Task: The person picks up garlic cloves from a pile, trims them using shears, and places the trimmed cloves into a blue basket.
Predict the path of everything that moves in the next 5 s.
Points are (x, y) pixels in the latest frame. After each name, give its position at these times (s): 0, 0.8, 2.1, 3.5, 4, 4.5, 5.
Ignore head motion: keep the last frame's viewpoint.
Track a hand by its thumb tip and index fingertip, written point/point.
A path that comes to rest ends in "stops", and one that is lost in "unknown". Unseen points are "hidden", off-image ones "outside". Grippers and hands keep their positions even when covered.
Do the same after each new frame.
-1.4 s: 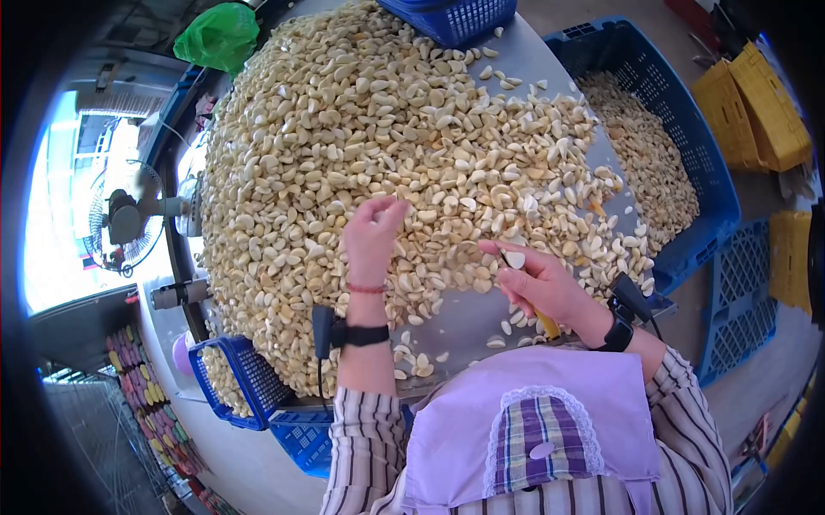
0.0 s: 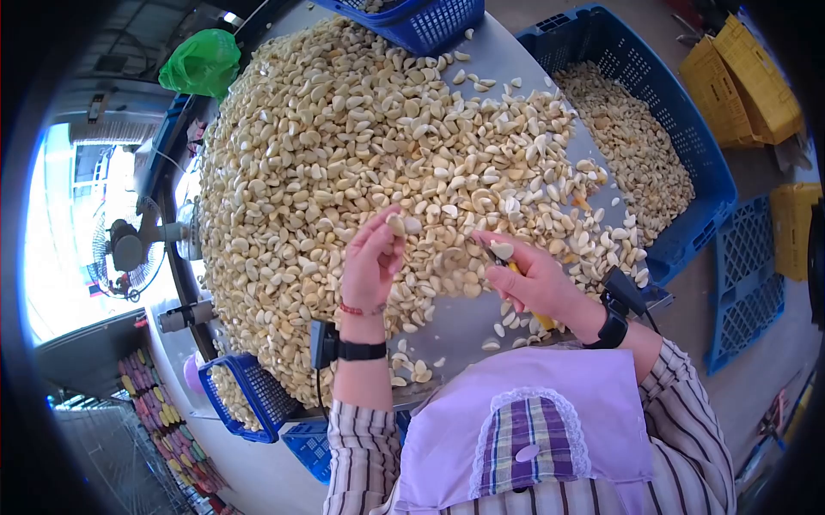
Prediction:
yellow utility knife: (523, 288) (520, 301) (490, 301) (485, 307) (487, 304) (495, 290) (482, 313)
handful of garlic cloves: (397, 225) (336, 278) (426, 300) (409, 291) (444, 294) (432, 286) (438, 307)
left hand: (385, 226)/(393, 212) (329, 256)/(338, 269) (420, 304)/(415, 294) (409, 294)/(400, 296) (448, 298)/(442, 298) (429, 294)/(422, 281) (443, 314)/(433, 309)
right hand: (489, 274)/(478, 239) (490, 281)/(471, 248) (469, 317)/(451, 263) (463, 325)/(445, 265) (468, 323)/(444, 276) (473, 304)/(460, 253) (463, 338)/(439, 285)

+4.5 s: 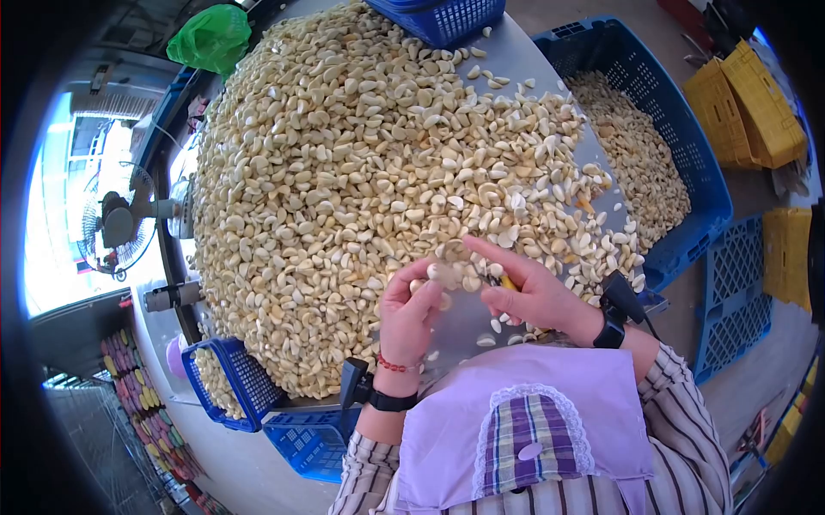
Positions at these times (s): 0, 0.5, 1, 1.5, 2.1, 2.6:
yellow utility knife: (504, 281) (489, 304) (523, 298) (519, 304) (520, 280) (496, 301)
handful of garlic cloves: (438, 274) (443, 296) (212, 354) hidden hidden hidden
garlic clove: hidden hidden hidden hidden (375, 241) (460, 291)
left hand: (434, 282)/(427, 269) (448, 303)/(438, 298) (204, 358)/(208, 355) (326, 255)/(321, 244) (376, 250)/(369, 239) (458, 307)/(449, 305)
right hand: (482, 294)/(469, 242) (469, 328)/(446, 273) (495, 270)/(478, 235) (486, 272)/(472, 238) (491, 281)/(478, 243) (475, 320)/(450, 271)

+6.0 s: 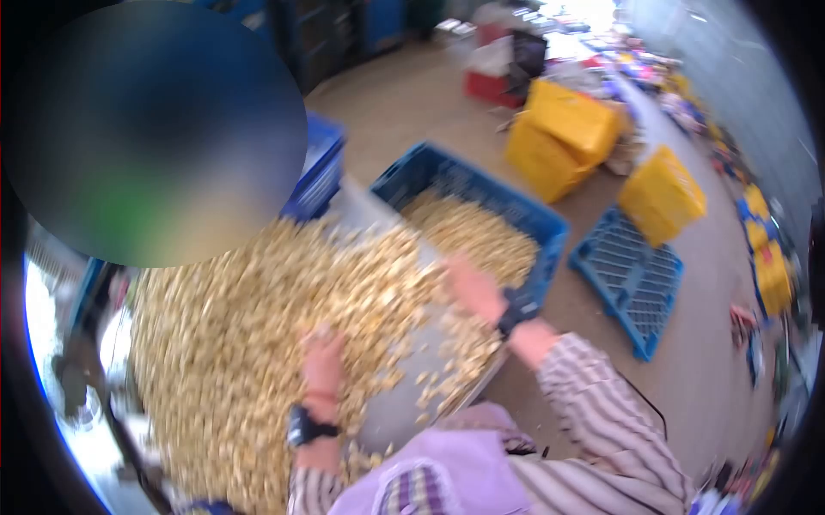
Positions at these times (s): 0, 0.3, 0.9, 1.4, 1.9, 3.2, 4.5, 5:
yellow utility knife: hidden (486, 307) (431, 319) (420, 358) (432, 339) (468, 310) (470, 341) (424, 347)
left hand: (328, 352)/(334, 336) (340, 412)/(352, 402) (322, 327)/(313, 323) (343, 344)/(344, 343) (351, 335)/(352, 333) (422, 353)/(418, 351) (411, 322)/(410, 325) (375, 377)/(373, 379)
right hand: (456, 283)/(448, 265) (453, 272)/(462, 255) (409, 286)/(405, 281) (380, 330)/(375, 313) (409, 315)/(397, 310) (458, 270)/(443, 265) (446, 313)/(436, 297) (393, 374)/(377, 358)

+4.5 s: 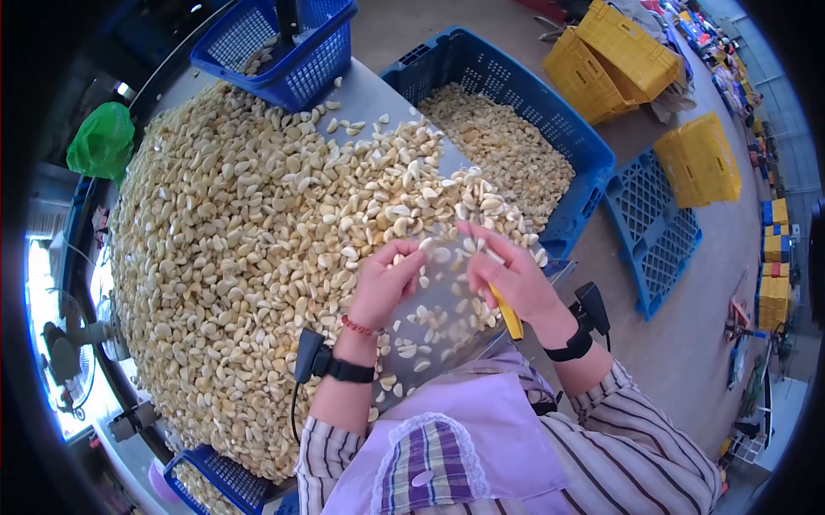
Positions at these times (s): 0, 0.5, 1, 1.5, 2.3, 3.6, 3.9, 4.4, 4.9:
yellow utility knife: (503, 303) (438, 299) (379, 294) (422, 201) (307, 151) (365, 316) (349, 337) (348, 321) (349, 336)
left hand: (424, 257)/(422, 260) (369, 335)/(366, 336) (176, 471)/(165, 477) (289, 293)/(266, 271) (260, 210)/(245, 201) (299, 325)/(292, 313) (316, 351)/(316, 339) (302, 371)/(279, 329) (326, 402)/(267, 334)
right hand: (476, 259)/(463, 229) (392, 335)/(373, 306) (365, 309)/(357, 259) (428, 211)/(419, 177) (306, 160)/(307, 146) (342, 327)/(333, 294) (335, 351)/(313, 319) (340, 336)/(329, 295) (297, 370)/(292, 380)

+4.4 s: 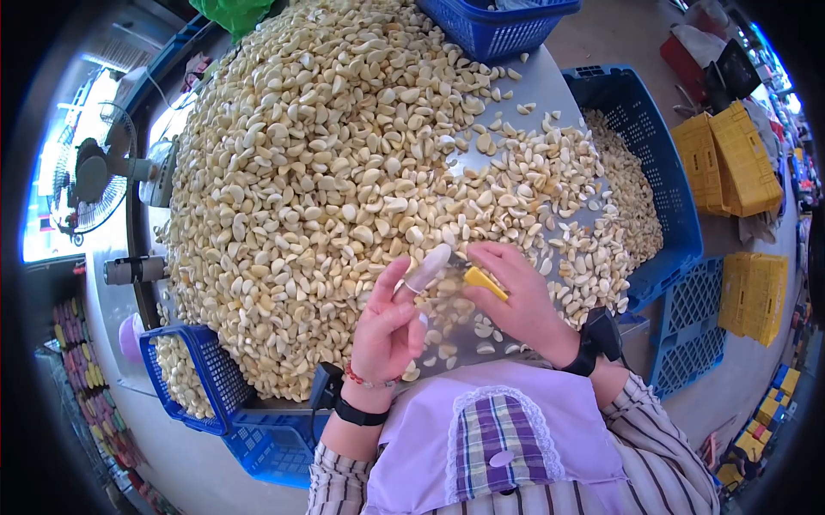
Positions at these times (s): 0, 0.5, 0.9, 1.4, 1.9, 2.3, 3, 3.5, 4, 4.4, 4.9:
yellow utility knife: (482, 281) (499, 298) (479, 281) (507, 280) (474, 315) (475, 318) (476, 324) (515, 322) (508, 340) (511, 308) (513, 320)
handful of garlic cloves: hidden hidden hidden (394, 269) (444, 295) (425, 325) (440, 317) (407, 242) (407, 333) (417, 233) (389, 275)
left hand: (410, 309)/(403, 255) (443, 355)/(411, 256) (363, 249)/(342, 233) (388, 282)/(399, 259) (429, 311)/(432, 295) (421, 328)/(424, 317) (436, 325)/(426, 315) (402, 253)/(397, 243) (405, 325)/(408, 329) (419, 239)/(411, 241) (390, 256)/(397, 247)
right hand: (467, 292)/(473, 247) (425, 309)/(399, 315) (476, 297)/(482, 253) (485, 274)/(476, 256) (459, 333)/(446, 270) (466, 321)/(448, 287) (466, 343)/(444, 299) (492, 275)/(479, 248) (471, 304)/(450, 277) (498, 267)/(480, 254) (493, 282)/(477, 251)

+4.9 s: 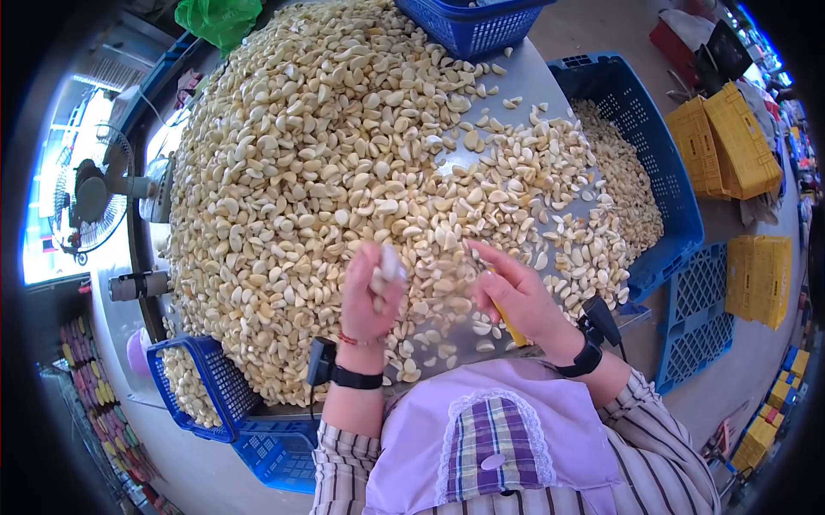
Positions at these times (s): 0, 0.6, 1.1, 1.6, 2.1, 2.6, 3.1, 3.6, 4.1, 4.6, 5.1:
yellow utility knife: (505, 315) (471, 278) (496, 295) (470, 285) (507, 313) (481, 310) (471, 313) (541, 272) (525, 275) (533, 276) (538, 271)
handful of garlic cloves: (379, 277) (435, 267) (430, 268) (425, 269) (436, 280) (422, 285) (437, 293) (174, 361) hidden hidden hidden
garlic clove: hidden hidden hidden hidden hidden hidden hidden hidden hidden (342, 239) (367, 267)
left hand: (379, 258)/(385, 249) (433, 265)/(434, 267) (361, 181)/(354, 180) (429, 269)/(424, 264) (417, 282)/(436, 278) (409, 292)/(414, 277) (426, 303)/(418, 294) (173, 370)/(169, 364) (401, 265)/(387, 242) (330, 218)/(346, 221) (370, 228)/(381, 226)
right hand: (482, 279)/(465, 248) (466, 289)/(453, 250) (485, 256)/(467, 239) (459, 293)/(453, 245) (488, 273)/(465, 251) (466, 326)/(450, 272) (458, 331)/(444, 274) (538, 236)/(517, 212) (526, 234)/(497, 229) (534, 232)/(508, 230) (540, 231)/(515, 228)

